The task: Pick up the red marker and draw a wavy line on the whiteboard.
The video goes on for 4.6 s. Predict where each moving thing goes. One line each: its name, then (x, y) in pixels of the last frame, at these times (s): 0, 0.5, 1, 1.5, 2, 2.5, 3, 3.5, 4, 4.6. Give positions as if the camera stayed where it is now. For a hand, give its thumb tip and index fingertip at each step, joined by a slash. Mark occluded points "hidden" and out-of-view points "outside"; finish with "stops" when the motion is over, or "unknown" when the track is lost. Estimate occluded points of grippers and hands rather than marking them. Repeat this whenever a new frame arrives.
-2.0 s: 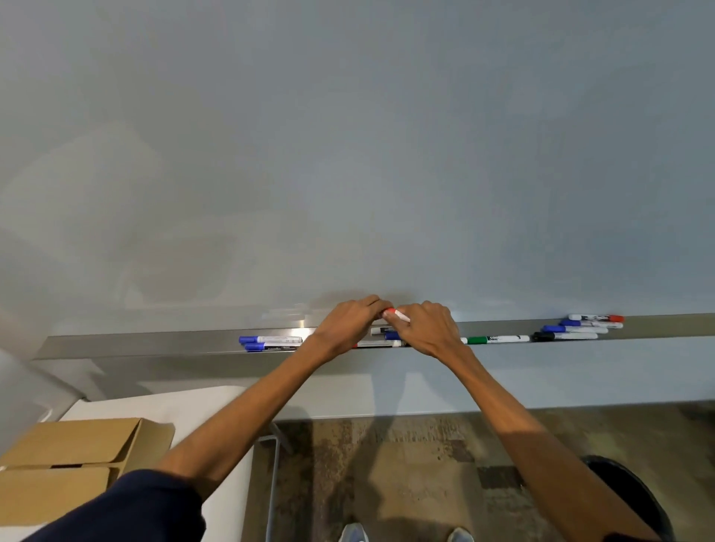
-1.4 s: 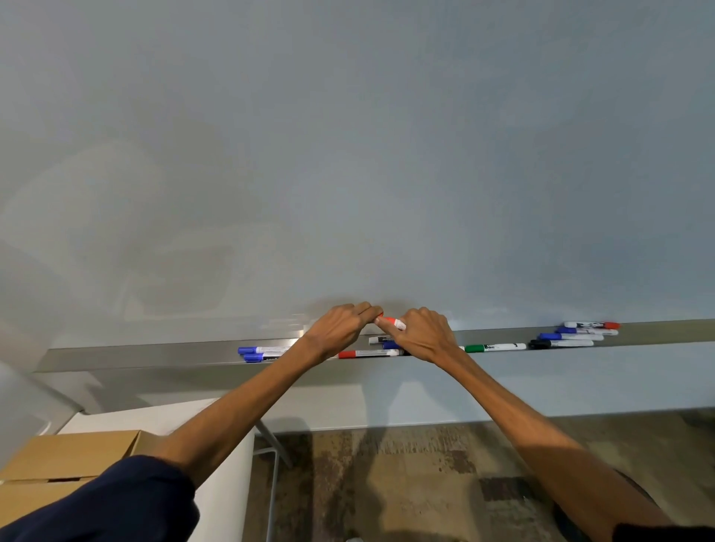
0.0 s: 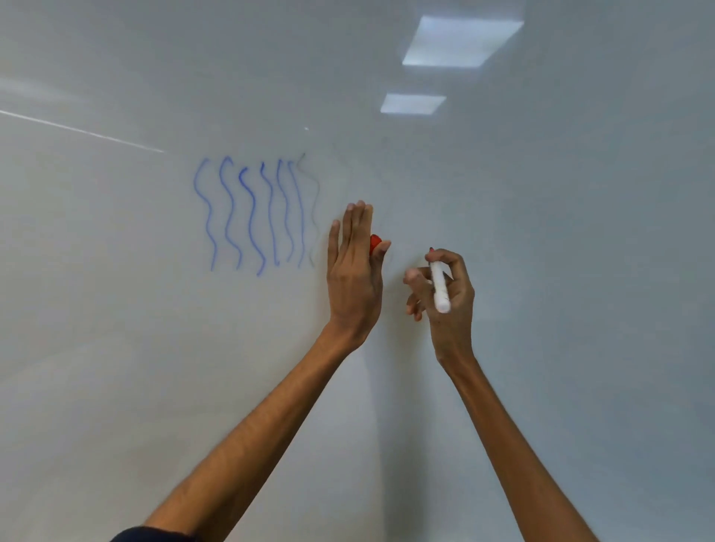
red marker with white barrel: (439, 285) (455, 203) (460, 276) (481, 195) (480, 233) (483, 259) (479, 348) (482, 399) (509, 448) outside
red marker cap: (375, 242) (397, 187) (393, 190) (399, 197) (404, 201) (411, 224) (405, 364) (440, 410) (469, 452) outside
left hand: (383, 239)/(363, 210) (415, 183)/(399, 144) (417, 184)/(398, 146) (421, 193)/(402, 154) (427, 197)/(406, 159) (436, 221)/(422, 194) (451, 374)/(444, 363) (471, 417)/(469, 419) (477, 453)/(466, 468) outside
right hand: (412, 270)/(423, 261) (465, 173)/(461, 171) (469, 251)/(463, 257) (490, 174)/(490, 179) (486, 206)/(490, 219) (491, 235)/(492, 243) (485, 340)/(476, 349) (481, 391)/(478, 402) (485, 435)/(482, 453) outside

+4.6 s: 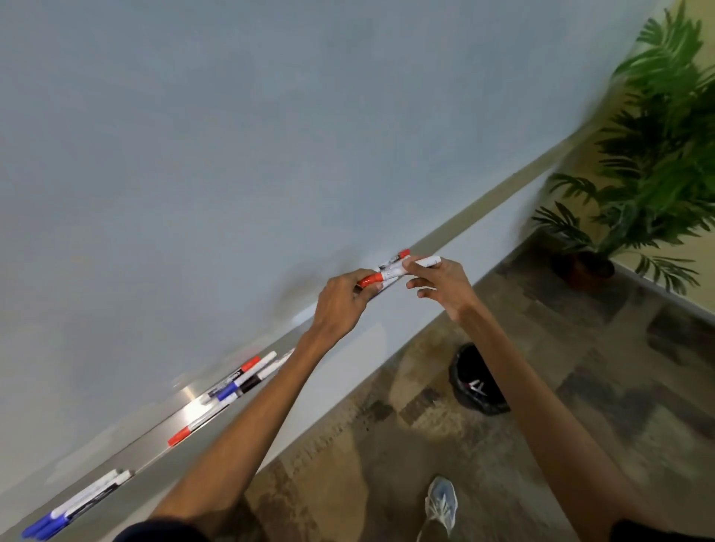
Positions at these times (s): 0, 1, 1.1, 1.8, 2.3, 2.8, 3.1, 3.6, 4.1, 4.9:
red marker with white barrel: (400, 270) (504, 356) (501, 363) (480, 378) (480, 378) hidden hidden hidden hidden hidden
red marker with white barrel: (232, 378) (232, 378) (232, 378) (232, 378) (232, 378) (232, 378) (229, 379) (224, 381) (218, 380) (219, 347)
red marker cap: (370, 279) (486, 354) (484, 363) (473, 376) (473, 376) hidden hidden hidden hidden hidden
red marker cap: (250, 363) (250, 363) (250, 363) (250, 363) (250, 363) (250, 363) (249, 364) (246, 366) (236, 369) (217, 374)
left hand: (379, 283)/(379, 278) (515, 321)/(521, 311) (517, 321)/(520, 311) (510, 295)/(512, 291) (456, 291)/(454, 280) (315, 316)/(314, 305) (236, 350)/(236, 347) (205, 403)/(211, 389) (195, 413)/(199, 390) (209, 382)/(216, 393)
right hand: (405, 265)/(404, 265) (538, 333)/(536, 317) (540, 331)/(538, 317) (518, 301)/(515, 297) (469, 289)/(465, 288) (343, 304)/(342, 300) (269, 333)/(268, 331) (235, 368)/(230, 365) (239, 380)/(230, 367) (209, 355)/(215, 368)

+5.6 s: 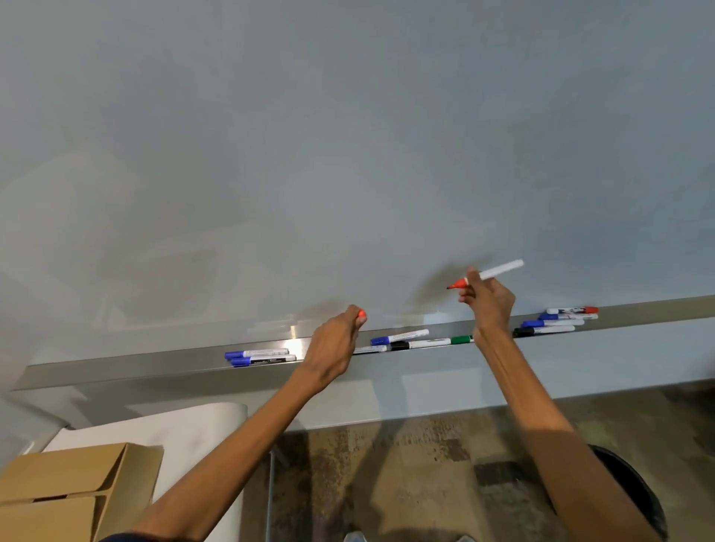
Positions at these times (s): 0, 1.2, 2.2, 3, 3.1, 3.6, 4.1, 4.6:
red marker with white barrel: (486, 275) outside outside outside outside outside outside (626, 110)
red marker cap: (361, 315) outside outside outside outside outside (557, 30) (515, 129)
left hand: (360, 316)/(355, 327) outside outside outside outside outside (579, 34)/(585, 2) (534, 131)/(536, 114)
right hand: (472, 272)/(467, 277) outside outside outside outside outside outside (598, 81)/(575, 119)

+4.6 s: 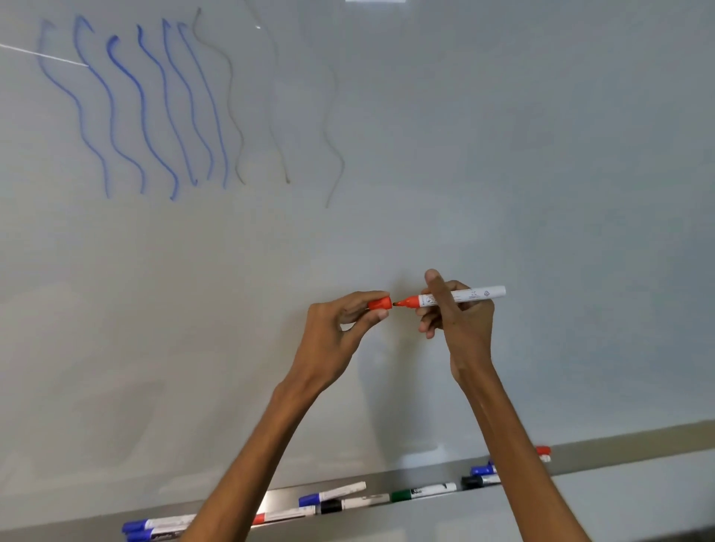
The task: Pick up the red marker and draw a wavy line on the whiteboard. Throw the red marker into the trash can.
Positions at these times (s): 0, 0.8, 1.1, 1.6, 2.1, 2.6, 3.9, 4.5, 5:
red marker with white barrel: (451, 297) (423, 343) (408, 364) (447, 445) outside outside outside hidden hidden
red marker cap: (380, 303) (386, 347) (375, 369) (415, 430) outside hidden hidden hidden hidden
left hand: (385, 311)/(388, 295) (381, 345)/(389, 347) (372, 372)/(378, 367) (414, 443)/(419, 429) outside outside outside/(607, 529) (374, 462)/(373, 468) (259, 524)/(265, 510)
right hand: (431, 272)/(424, 298) (408, 329)/(405, 344) (393, 344)/(391, 364) (468, 448)/(470, 440) outside outside outside (393, 459)/(391, 460) (292, 512)/(294, 503)

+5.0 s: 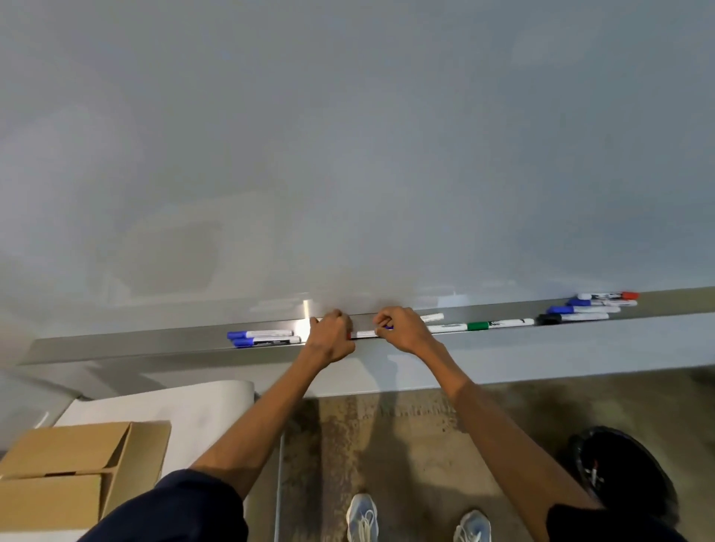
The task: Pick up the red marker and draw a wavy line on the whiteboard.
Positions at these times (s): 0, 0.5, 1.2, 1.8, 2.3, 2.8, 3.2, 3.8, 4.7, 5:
red marker with black label: (362, 334) (364, 327) (395, 317) (448, 180) outside hidden hidden hidden hidden hidden
red marker cap: (345, 333) (350, 328) (352, 307) (388, 171) outside hidden outside outside outside outside
left hand: (347, 339)/(349, 329) (344, 331)/(347, 328) (339, 310)/(347, 312) (394, 177)/(386, 153) outside unknown
right hand: (377, 332)/(377, 326) (348, 334)/(349, 322) (383, 311)/(398, 320) (452, 174)/(444, 172) outside unknown

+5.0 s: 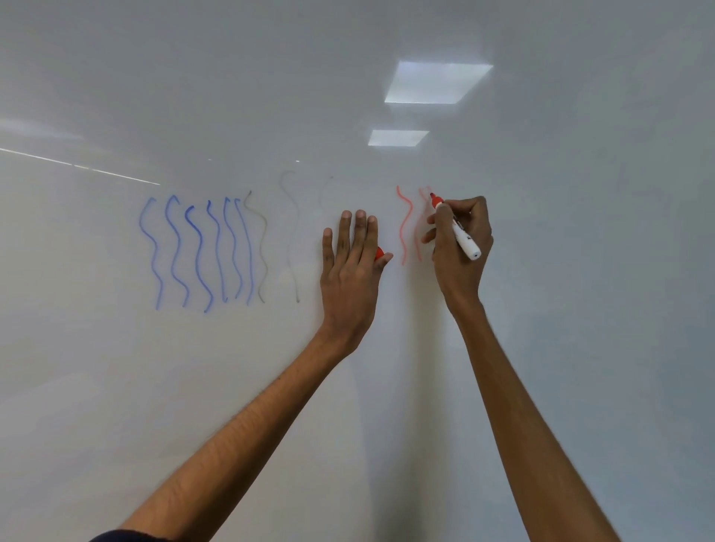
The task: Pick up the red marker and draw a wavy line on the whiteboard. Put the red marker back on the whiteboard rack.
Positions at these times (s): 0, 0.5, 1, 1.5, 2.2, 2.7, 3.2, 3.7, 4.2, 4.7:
red marker with black label: (456, 228) (461, 305) (419, 351) (385, 401) (385, 440) (319, 468) outside outside outside outside
red marker cap: (380, 254) (383, 258) (349, 378) (345, 417) (355, 450) (285, 479) outside outside outside outside
left hand: (384, 252)/(365, 217) (390, 259)/(370, 225) (367, 381)/(359, 364) (357, 419)/(348, 417) (342, 458)/(349, 463) (284, 489)/(290, 473) outside outside outside outside
right hand: (446, 206)/(446, 214) (445, 287)/(447, 292) (402, 345)/(395, 352) (370, 397)/(366, 404) (364, 433)/(360, 447) (334, 454)/(325, 459) outside outside outside outside

